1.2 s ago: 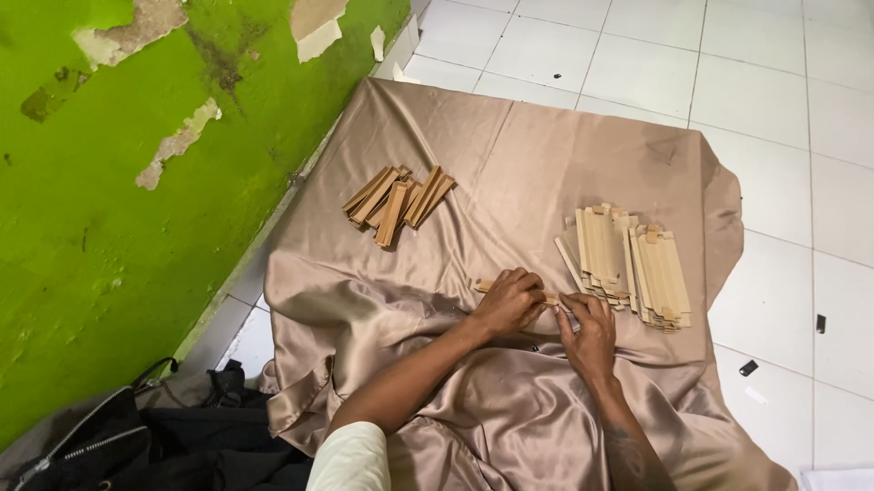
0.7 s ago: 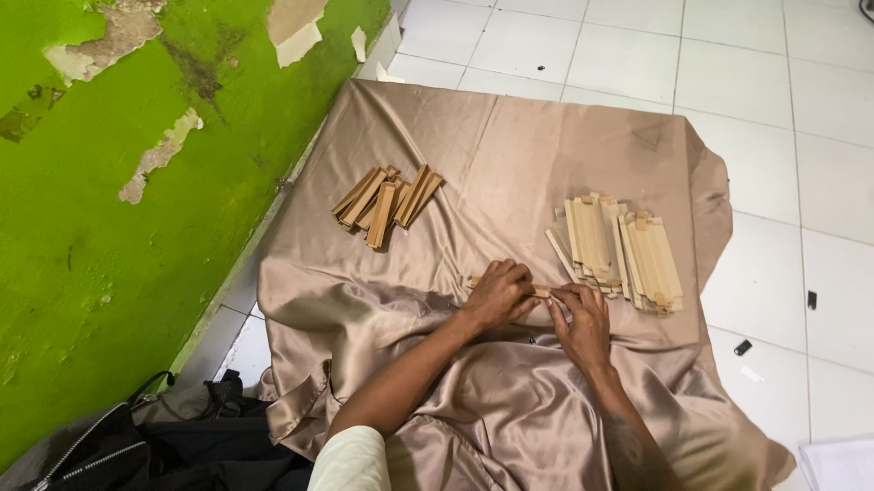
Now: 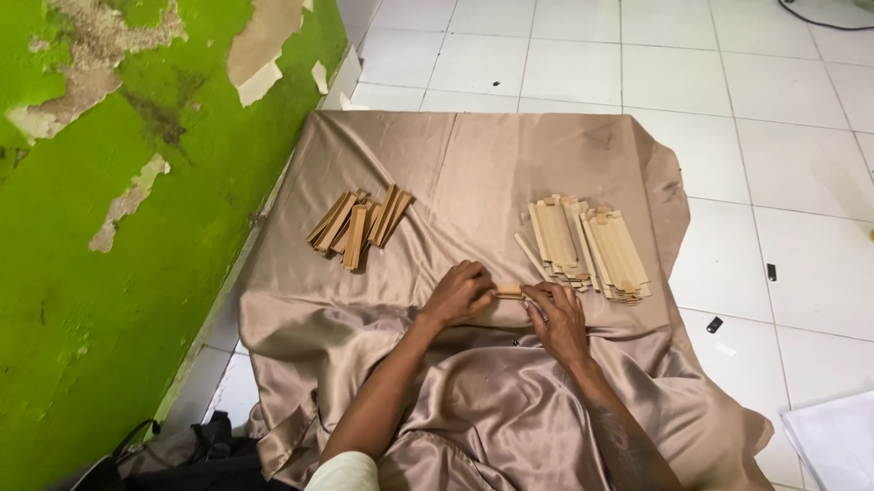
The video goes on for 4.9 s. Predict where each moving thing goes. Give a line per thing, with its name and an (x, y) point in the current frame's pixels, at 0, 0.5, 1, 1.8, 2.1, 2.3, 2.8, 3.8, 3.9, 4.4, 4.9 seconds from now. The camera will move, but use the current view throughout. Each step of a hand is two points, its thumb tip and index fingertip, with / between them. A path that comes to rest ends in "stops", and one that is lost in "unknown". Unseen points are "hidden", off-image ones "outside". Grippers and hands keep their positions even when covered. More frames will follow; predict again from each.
brown cardboard box blank: (500, 292) (495, 292) (490, 295) (513, 292) (514, 291) (517, 292) (516, 299) (507, 310) (515, 308) (483, 299) (511, 291)
left hand: (495, 297)/(490, 292) (474, 291)/(477, 286) (478, 296)/(478, 291) (501, 304)/(496, 295) (501, 300)/(496, 295) (509, 297)/(501, 293) (511, 306)/(508, 295) (521, 312)/(518, 305) (517, 308)/(515, 300) (480, 265)/(470, 264) (506, 299)/(504, 280)
right hand: (527, 306)/(523, 291) (523, 306)/(518, 296) (509, 300)/(510, 299) (529, 302)/(531, 292) (533, 301)/(527, 292) (533, 299)/(529, 293) (525, 301)/(522, 287) (533, 306)/(539, 311) (532, 301)/(535, 303) (492, 333)/(492, 303) (530, 307)/(528, 300)

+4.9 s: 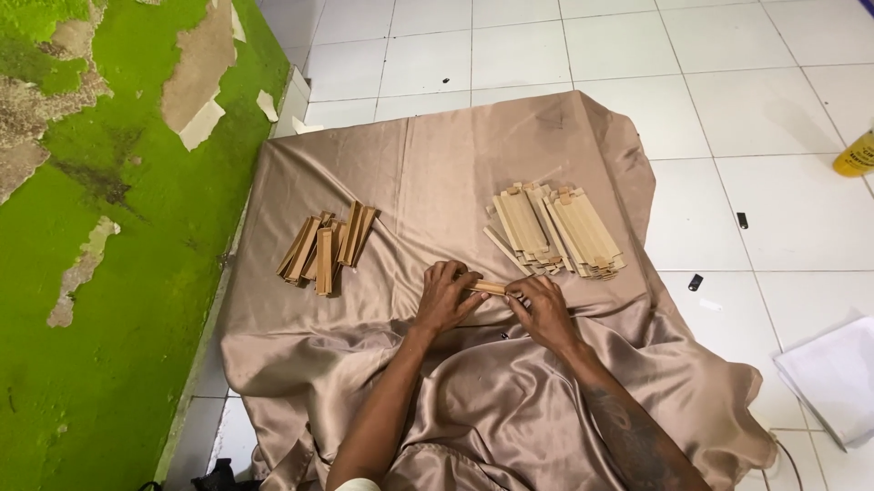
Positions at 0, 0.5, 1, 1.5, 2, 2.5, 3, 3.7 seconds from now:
left hand: (483, 297)/(479, 278) (485, 295)/(483, 279) (492, 300)/(490, 290) (489, 302)/(489, 290) (489, 304)/(489, 293) (454, 297)/(453, 282) (447, 300)/(446, 295) (463, 311)/(460, 298)

